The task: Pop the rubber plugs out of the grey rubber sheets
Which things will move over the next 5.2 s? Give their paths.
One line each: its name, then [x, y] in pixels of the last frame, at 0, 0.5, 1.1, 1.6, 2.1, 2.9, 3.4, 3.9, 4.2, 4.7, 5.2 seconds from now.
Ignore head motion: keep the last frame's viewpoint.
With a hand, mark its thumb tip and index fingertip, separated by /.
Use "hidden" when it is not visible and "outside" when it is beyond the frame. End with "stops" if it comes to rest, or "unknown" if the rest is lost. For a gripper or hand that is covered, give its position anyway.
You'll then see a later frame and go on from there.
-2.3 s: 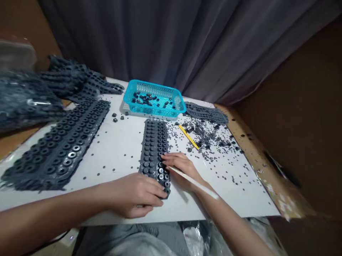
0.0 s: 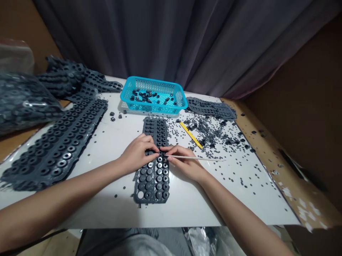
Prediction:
thin white stick: [195, 158] [194, 157] [196, 166] [196, 168] [206, 155] [208, 194] [208, 235] [207, 254] [202, 253] [193, 248] [205, 240]
left hand: [159, 154]/[158, 154] [158, 152]/[157, 154] [158, 152]/[157, 155] [158, 152]/[157, 154] [155, 153]/[158, 150] [150, 203]/[151, 203] [146, 233]/[157, 225] [144, 221]/[157, 217] stops
right hand: [169, 157]/[168, 157] [169, 156]/[168, 155] [168, 158]/[166, 157] [171, 155]/[167, 156] [181, 142]/[180, 140] [177, 175]/[174, 172] [170, 217]/[167, 213] [170, 231]/[164, 227] [169, 224]/[161, 223] [169, 208]/[160, 203] [170, 225]/[166, 221]

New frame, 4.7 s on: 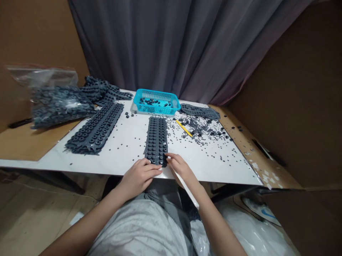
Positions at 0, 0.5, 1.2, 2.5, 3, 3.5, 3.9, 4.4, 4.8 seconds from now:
thin white stick: [184, 185] [189, 173] [186, 189] [186, 186] [191, 163] [193, 160] [192, 163] [191, 165] [191, 170]
left hand: [153, 174]/[162, 173] [152, 175]/[162, 173] [152, 175]/[161, 173] [152, 175]/[161, 173] [152, 175]/[161, 173] [158, 167]/[158, 161] [159, 162]/[160, 162] stops
right hand: [168, 165]/[163, 163] [169, 168]/[166, 167] [168, 168]/[162, 167] [166, 170]/[161, 169] [174, 154]/[171, 154] [172, 161]/[171, 162] [170, 164]/[168, 164] stops

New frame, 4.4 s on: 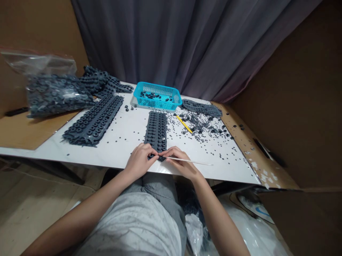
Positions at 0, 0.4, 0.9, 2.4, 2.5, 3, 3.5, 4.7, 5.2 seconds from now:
thin white stick: [189, 161] [189, 166] [193, 160] [186, 164] [187, 162] [183, 170] [179, 170] [188, 155] [187, 163]
right hand: [167, 159]/[164, 159] [167, 160]/[164, 160] [170, 154]/[168, 154] [166, 158]/[163, 159] [166, 157]/[163, 158] [163, 158]/[160, 158] [166, 154]/[161, 152] [167, 154]/[165, 154] [167, 156]/[164, 156]

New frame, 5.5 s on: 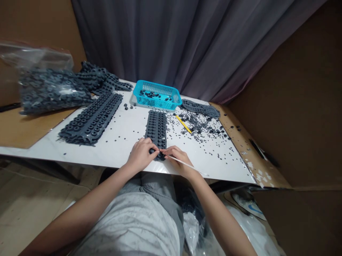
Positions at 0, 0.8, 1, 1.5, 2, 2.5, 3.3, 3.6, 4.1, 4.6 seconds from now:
thin white stick: [186, 165] [192, 157] [195, 151] [190, 158] [185, 162] [184, 166] [187, 159] [183, 163] [180, 163] [185, 148]
right hand: [167, 157]/[163, 157] [173, 149]/[170, 146] [177, 144]/[174, 142] [166, 153]/[168, 153] [164, 155]/[164, 155] [164, 154]/[163, 157] [165, 152]/[165, 152] [164, 153]/[161, 153] [166, 145]/[162, 147] [164, 147]/[165, 148]

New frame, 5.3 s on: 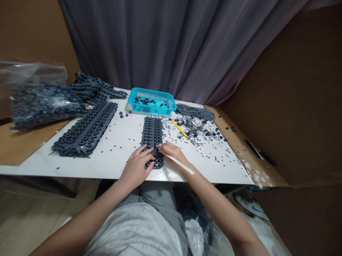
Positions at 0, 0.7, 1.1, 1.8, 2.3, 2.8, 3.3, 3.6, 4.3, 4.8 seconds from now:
thin white stick: [177, 161] [181, 152] [181, 153] [183, 153] [182, 156] [180, 159] [186, 150] [182, 152] [182, 153] [181, 158]
left hand: [152, 161]/[154, 160] [152, 160]/[154, 155] [156, 150]/[156, 151] [156, 150]/[156, 150] [156, 149]/[156, 151] [156, 150]/[155, 151] [155, 151]/[154, 147] [154, 151]/[154, 145] [155, 151]/[155, 151] [155, 150]/[155, 152]
right hand: [161, 152]/[158, 155] [162, 153]/[162, 153] [162, 153]/[163, 153] [162, 153]/[163, 154] [161, 152]/[161, 154] [162, 151]/[161, 154] [165, 147]/[166, 148] [162, 151]/[163, 151] [161, 153]/[162, 154] [161, 153]/[161, 155]

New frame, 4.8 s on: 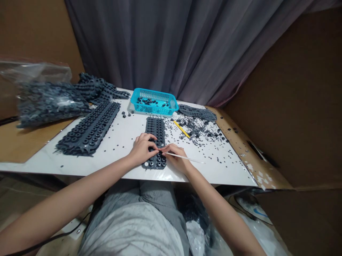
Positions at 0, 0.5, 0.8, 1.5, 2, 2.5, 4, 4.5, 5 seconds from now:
thin white stick: [184, 158] [182, 156] [178, 161] [195, 145] [181, 149] [183, 150] [184, 153] [182, 153] [191, 150]
left hand: [158, 150]/[157, 152] [157, 151]/[158, 140] [157, 151]/[160, 139] [155, 145]/[157, 137] [157, 148]/[157, 147] stops
right hand: [164, 153]/[163, 155] [162, 151]/[162, 152] [161, 150]/[160, 152] [180, 137]/[180, 138] [163, 150]/[163, 149] [163, 150]/[164, 150] [164, 149]/[163, 151] [164, 148]/[162, 150] [173, 140]/[172, 141]

